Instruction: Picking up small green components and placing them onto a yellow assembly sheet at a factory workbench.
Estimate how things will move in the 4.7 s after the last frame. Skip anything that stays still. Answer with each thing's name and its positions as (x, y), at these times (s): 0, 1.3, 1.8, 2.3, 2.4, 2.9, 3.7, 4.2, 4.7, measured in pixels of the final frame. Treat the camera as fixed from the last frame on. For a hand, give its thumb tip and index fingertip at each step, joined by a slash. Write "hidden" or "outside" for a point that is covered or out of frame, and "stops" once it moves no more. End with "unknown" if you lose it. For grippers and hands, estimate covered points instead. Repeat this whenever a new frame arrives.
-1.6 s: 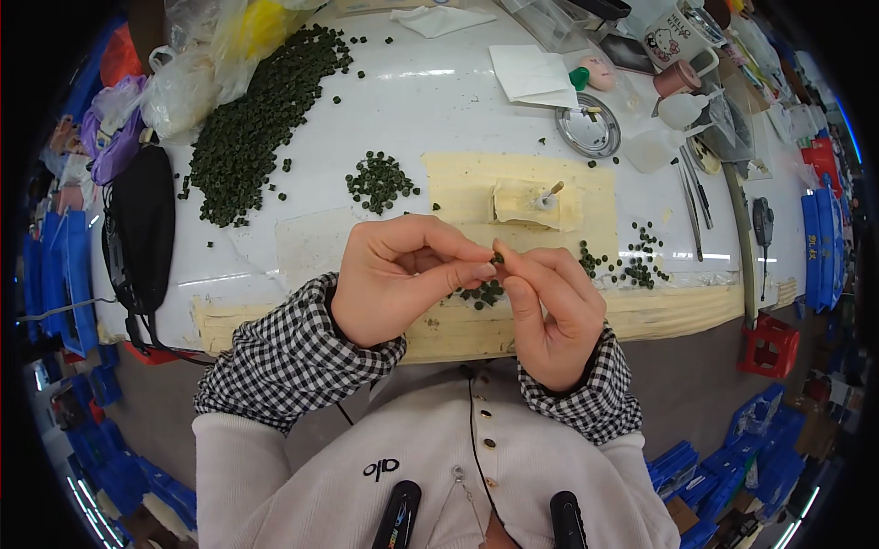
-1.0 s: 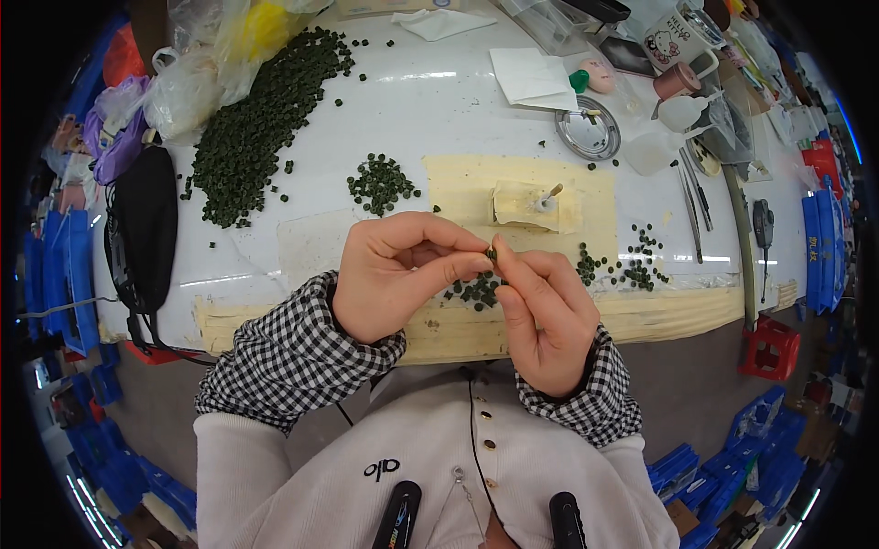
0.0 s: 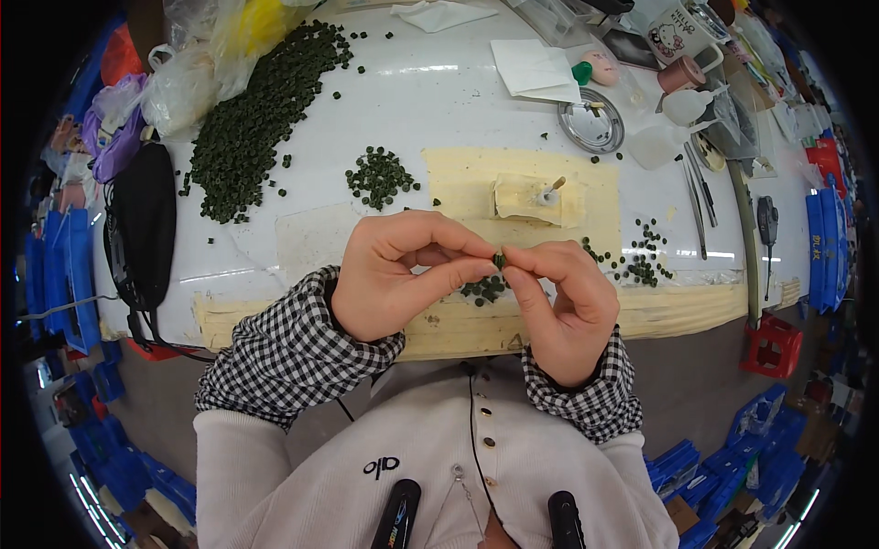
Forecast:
small dark green component: (499, 259) (498, 262) (495, 264) (493, 255) (492, 256) (492, 259) (491, 272) (484, 248) (486, 245)
left hand: (470, 271)/(483, 252) (468, 272)/(485, 257) (464, 272)/(484, 259) (461, 261)/(480, 243) (461, 263)/(480, 245) (459, 269)/(479, 256) (452, 274)/(476, 267) (460, 260)/(473, 242) (458, 255)/(477, 237)
right hand: (511, 273)/(512, 250) (508, 274)/(512, 257) (500, 279)/(505, 257) (506, 271)/(510, 247) (506, 270)/(511, 246) (506, 272)/(511, 255) (502, 284)/(506, 267) (505, 278)/(499, 241) (500, 278)/(493, 235)

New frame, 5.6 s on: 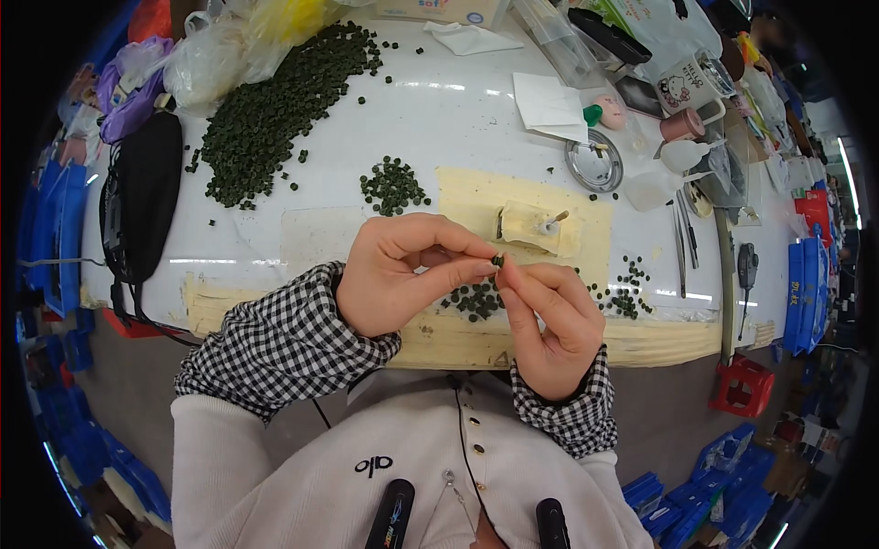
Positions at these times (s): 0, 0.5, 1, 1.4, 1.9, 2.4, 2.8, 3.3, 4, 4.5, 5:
thin glue applicator pick: (558, 220) (562, 241) (568, 268) (529, 270) (530, 269) (553, 217) stops
right hand: (506, 293)/(507, 255) (564, 218)/(574, 199) (585, 263)/(592, 251) (547, 259)/(547, 247) (557, 257)/(556, 245) (561, 217)/(576, 213) (508, 280)/(519, 262) (504, 280)/(512, 265) (506, 279)/(510, 264) (502, 282)/(506, 258) (553, 270)/(561, 243)

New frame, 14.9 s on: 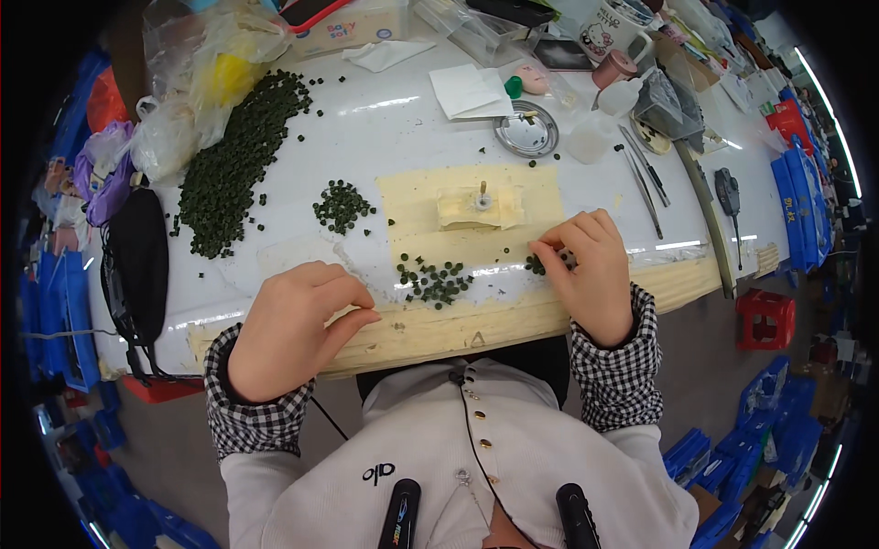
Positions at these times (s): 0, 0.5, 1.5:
small dark green component: hidden (549, 251) (530, 246)
left hand: (365, 316)/(357, 308) (389, 218)/(385, 209) (440, 213)/(456, 206)
right hand: (541, 248)/(552, 246) (555, 244)/(563, 239) (531, 263)/(528, 235)

